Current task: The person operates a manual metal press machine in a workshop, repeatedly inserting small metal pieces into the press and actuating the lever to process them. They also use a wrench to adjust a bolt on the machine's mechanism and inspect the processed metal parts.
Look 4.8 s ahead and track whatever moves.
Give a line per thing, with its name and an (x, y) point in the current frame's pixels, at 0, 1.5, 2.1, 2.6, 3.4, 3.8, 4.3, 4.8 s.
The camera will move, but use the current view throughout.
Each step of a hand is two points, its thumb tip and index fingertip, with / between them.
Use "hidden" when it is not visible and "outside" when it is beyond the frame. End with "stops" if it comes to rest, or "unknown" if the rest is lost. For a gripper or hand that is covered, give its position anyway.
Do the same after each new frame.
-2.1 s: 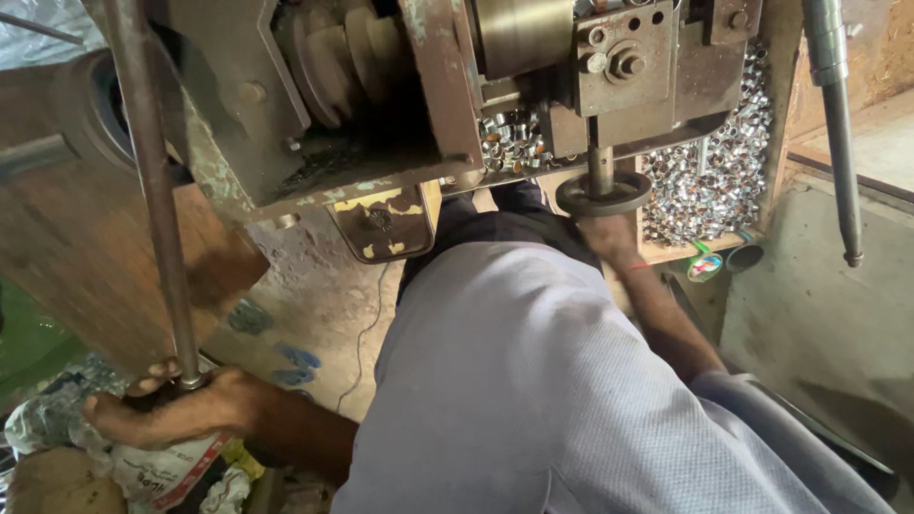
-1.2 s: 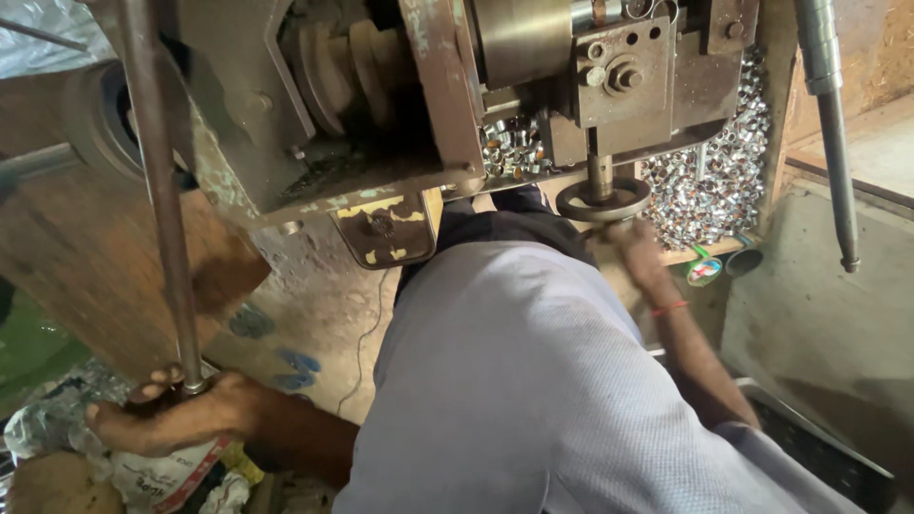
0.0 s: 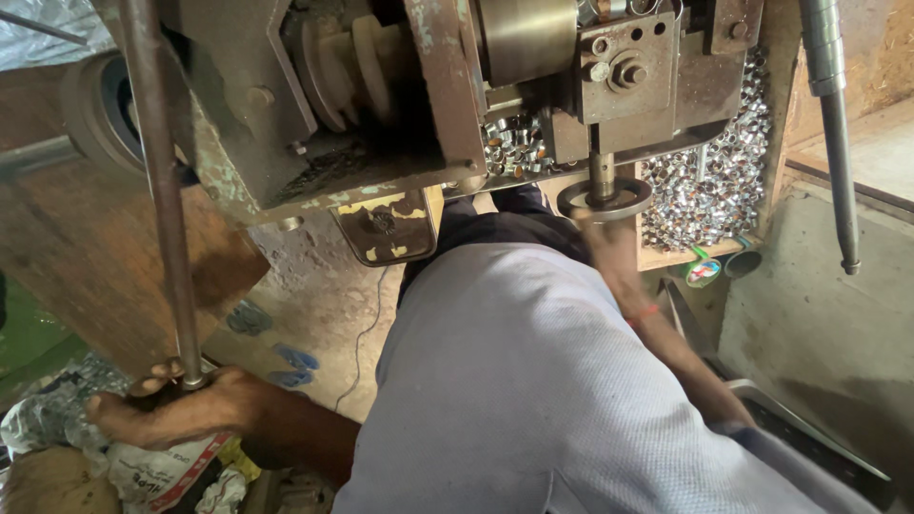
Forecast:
left hand: (91, 410)/(117, 395) (85, 408)/(100, 395) (88, 410)/(108, 391) (90, 415)/(97, 395) (86, 413)/(116, 398) (82, 411)/(118, 396) (87, 414)/(111, 390) (84, 408)/(104, 391)
right hand: (586, 210)/(584, 220) (615, 204)/(596, 213) (675, 183)/(634, 216) (610, 204)/(603, 208) (594, 225)/(588, 220) (601, 211)/(585, 225) (674, 186)/(624, 201) (683, 183)/(637, 209)

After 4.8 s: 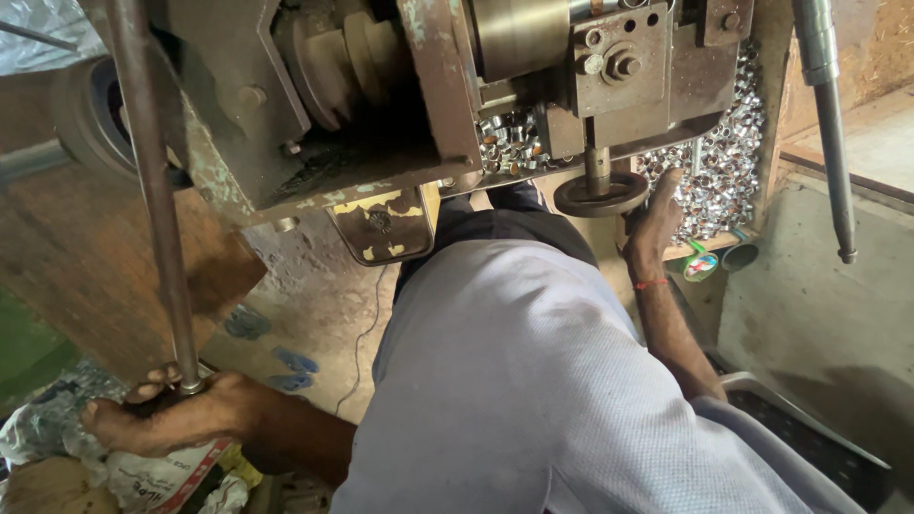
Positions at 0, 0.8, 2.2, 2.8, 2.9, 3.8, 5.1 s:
long steel lever: (157, 197) (141, 172) (169, 177) (144, 168) (140, 168) (149, 155) (141, 168)
left hand: (86, 419)/(106, 401) (88, 420)/(89, 398) (199, 377)/(143, 384) (156, 367)/(95, 403) (153, 369)/(99, 404) (75, 397)/(88, 374) (127, 415)/(90, 394)
right hand: (679, 175)/(634, 203) (592, 201)/(590, 193) (554, 213)/(555, 193) (542, 211)/(532, 198) (548, 204)/(532, 190) (563, 204)/(558, 214) (669, 172)/(632, 211)

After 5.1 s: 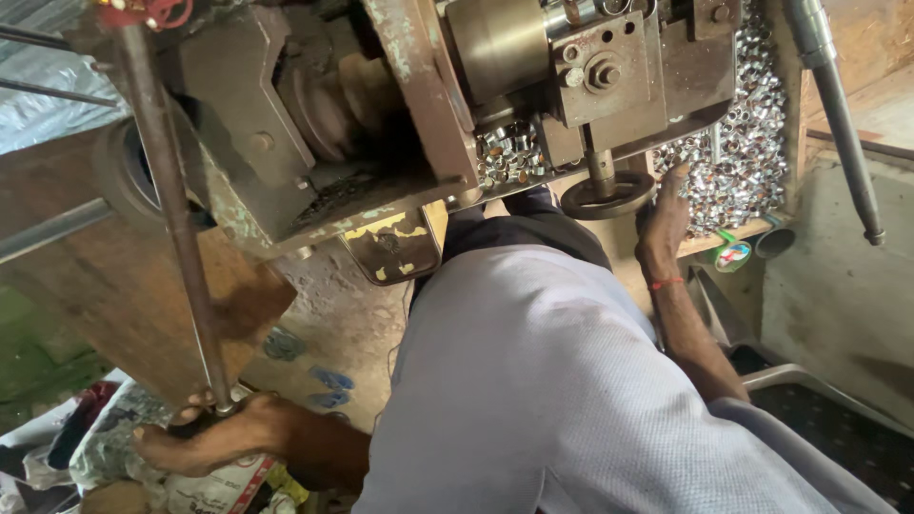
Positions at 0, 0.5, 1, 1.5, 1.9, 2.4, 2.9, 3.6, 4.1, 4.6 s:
long steel lever: (177, 217) (159, 219) (185, 235) (185, 275) (229, 280) (269, 295) (256, 261) (250, 271) (244, 313) (247, 303)
round metal handwheel: (607, 194) (609, 194) (591, 184) (577, 179) (581, 182) (598, 192) (607, 207) (605, 215) (587, 200) (595, 208)
left hand: (177, 446)/(145, 427) (133, 444)/(137, 428) (137, 442)/(138, 424) (138, 453)/(137, 444) (225, 408)/(224, 404) (326, 381)/(308, 372) (307, 363)/(296, 342) (318, 366)/(302, 340) (300, 378)/(296, 358) (304, 365)/(277, 335)
right hand: (683, 173)/(649, 215) (685, 162)/(653, 197) (560, 222)/(558, 212) (574, 189)/(567, 188) (587, 186)/(579, 184) (603, 184)/(600, 189) (610, 197)/(610, 188) (557, 218)/(557, 220) (562, 191)/(584, 192) (585, 300)/(598, 291)

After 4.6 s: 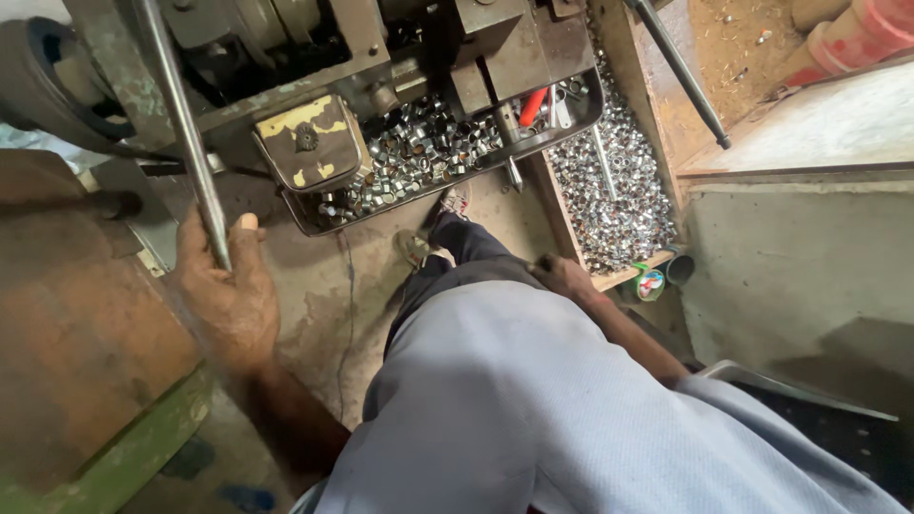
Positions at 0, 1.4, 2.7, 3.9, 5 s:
long steel lever: (186, 131) (213, 126) (246, 204) (224, 181) (150, 132)
steel lever with sleeve and round hub: (671, 54) (671, 54) (671, 54) outside outside
small shiny metal ring: hidden outside (760, 58) hidden hidden
left hand: (247, 220)/(215, 195) (292, 234)/(254, 232) (297, 220)/(277, 230) (295, 223)/(265, 231) (259, 237)/(247, 247)
right hand: (529, 269)/(540, 266) outside (758, 67)/(768, 43) outside outside

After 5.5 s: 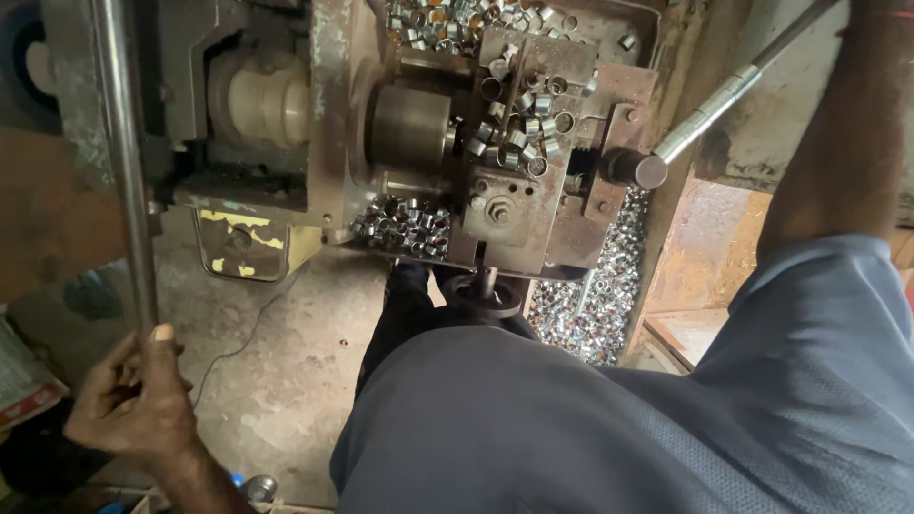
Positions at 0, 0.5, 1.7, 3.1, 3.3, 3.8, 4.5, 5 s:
long steel lever: (126, 164) (157, 179) (162, 200) (169, 197) (165, 201) (167, 220) (147, 235) (134, 201)
steel lever with sleeve and round hub: (741, 171) (702, 142) (678, 182) stops
pile of cut metal rings: (526, 121) (526, 121) (560, 94) hidden hidden hidden hidden hidden
left hand: (163, 334)/(146, 337) (179, 308)/(166, 303) (175, 309)/(156, 303) (178, 313)/(159, 305) (175, 312)/(158, 304) (97, 326)/(123, 333) (102, 317)/(121, 326) (86, 308)/(105, 312)

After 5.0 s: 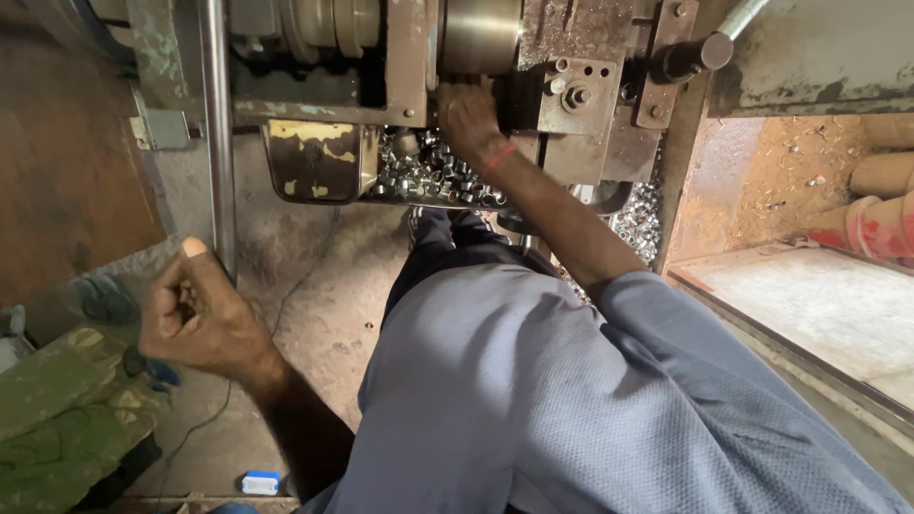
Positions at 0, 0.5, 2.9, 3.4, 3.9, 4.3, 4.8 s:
long steel lever: (219, 131) (220, 98) hidden hidden hidden hidden (210, 86)
round metal handwheel: (517, 221) (549, 238) (524, 242) stops
left hand: (189, 247)/(203, 255) (212, 242)/(177, 263) unknown
right hand: (456, 108)/(453, 102) (534, 261)/(556, 269) (614, 227)/(615, 221) (589, 232)/(587, 228) (622, 179)/(617, 179) (606, 155)/(614, 160) (591, 148)/(601, 153)

